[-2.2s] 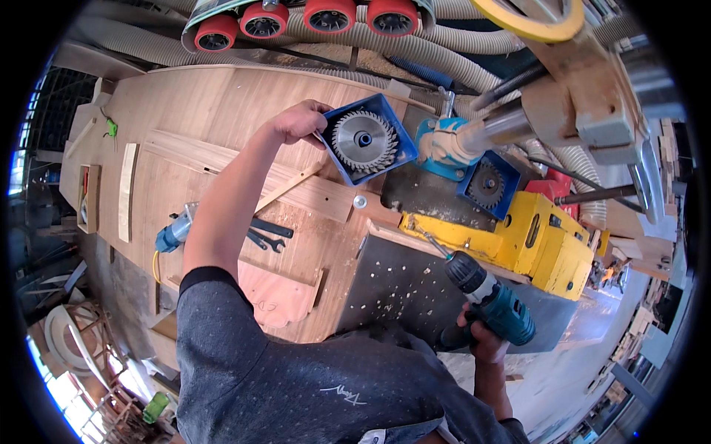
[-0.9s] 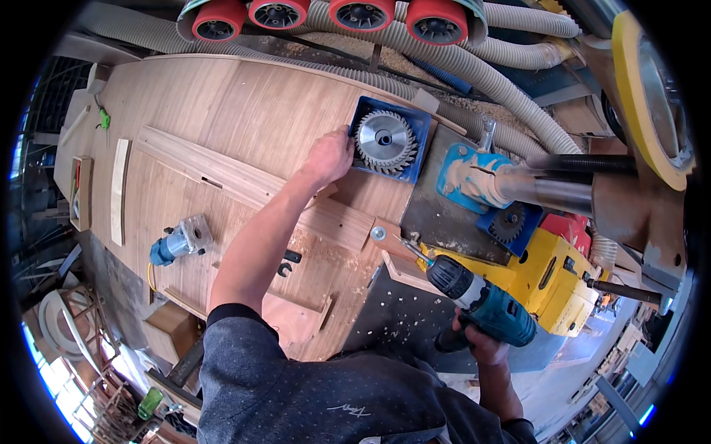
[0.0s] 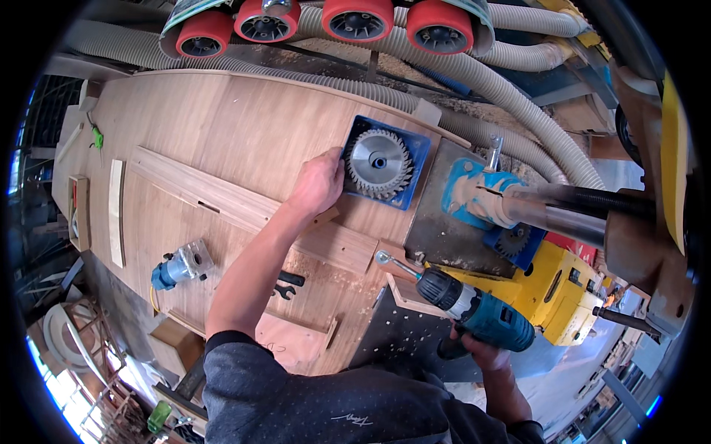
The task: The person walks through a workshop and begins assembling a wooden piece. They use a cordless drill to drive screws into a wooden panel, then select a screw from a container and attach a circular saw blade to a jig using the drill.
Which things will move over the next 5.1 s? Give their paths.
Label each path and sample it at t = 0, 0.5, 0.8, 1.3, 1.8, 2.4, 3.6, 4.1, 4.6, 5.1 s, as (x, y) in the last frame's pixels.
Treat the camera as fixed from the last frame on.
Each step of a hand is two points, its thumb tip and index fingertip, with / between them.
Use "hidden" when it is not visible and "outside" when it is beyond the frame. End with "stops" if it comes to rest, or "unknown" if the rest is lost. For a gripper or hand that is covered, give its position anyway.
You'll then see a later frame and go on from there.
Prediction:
blue tray with circular saw blades: (382, 163) (391, 157) (409, 152) (422, 162) (425, 166) (409, 199) (406, 151) stops
teal cordless drill: (480, 312) (478, 305) (477, 302) (476, 297) (493, 269) (491, 277) (490, 278) (492, 256) (483, 256) (487, 220)
left hand: (339, 164)/(339, 161) (348, 153)/(346, 152) (366, 147)/(365, 145) (380, 162)/(378, 158) (381, 169)/(381, 163) (362, 198)/(365, 184) (363, 154)/(362, 145) (365, 162)/(368, 140) stops
right hand: (461, 339)/(456, 318) (457, 331)/(454, 310) (455, 327)/(456, 310) (455, 322)/(457, 307) (473, 298)/(470, 271) (467, 305)/(472, 277) (469, 301)/(470, 284) (472, 282)/(470, 257) (460, 285)/(463, 267) (460, 244)/(466, 226)

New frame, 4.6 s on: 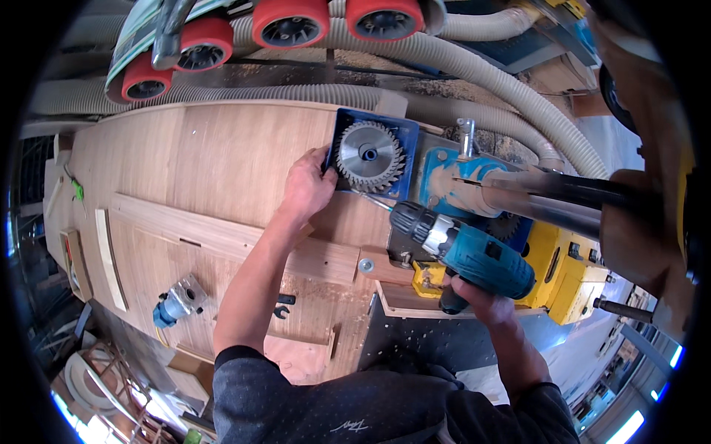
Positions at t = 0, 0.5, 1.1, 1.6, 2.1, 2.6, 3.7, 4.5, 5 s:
teal cordless drill: (469, 253) (467, 216) (414, 131) (410, 122) (404, 117) (371, 92) (370, 88) (373, 89) (377, 97)
right hand: (447, 287)/(448, 267) (441, 245)/(445, 225) (403, 156)/(404, 149) (402, 143)/(406, 145) (403, 143)/(405, 142) (385, 117)/(398, 118) (388, 112)/(398, 116) (388, 117)/(394, 119) (391, 125)/(397, 121)

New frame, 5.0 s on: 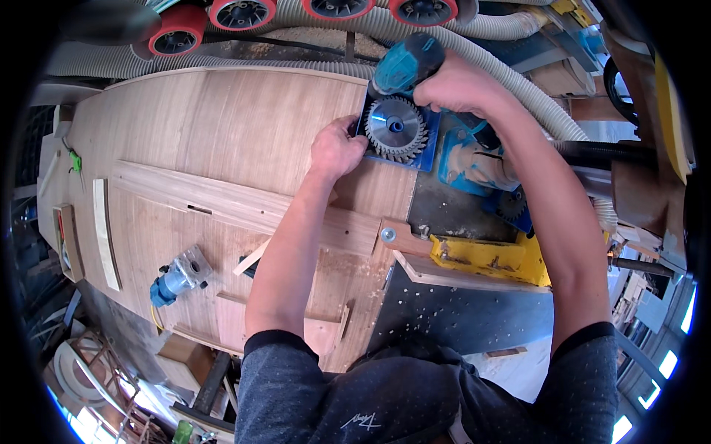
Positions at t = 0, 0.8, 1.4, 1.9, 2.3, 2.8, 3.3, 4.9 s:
teal cordless drill: (411, 71) (415, 75) (447, 84) (469, 126) (472, 138) (470, 130) (440, 89) (417, 75)
small screw: hidden hidden hidden (347, 116) (346, 113) (368, 100) hidden hidden
left hand: (361, 140)/(357, 120) (359, 138)/(356, 119) (341, 120)/(334, 108) (335, 111)/(352, 110) (333, 110)/(349, 105) (366, 110)/(386, 105) (358, 143)/(351, 118) (356, 147)/(357, 122)
right hand: (423, 97)/(428, 94) (420, 100)/(424, 100) (447, 116)/(444, 108) (463, 168)/(448, 138) (462, 176)/(451, 144) (459, 163)/(453, 139) (438, 114)/(440, 112) (420, 100)/(426, 102)

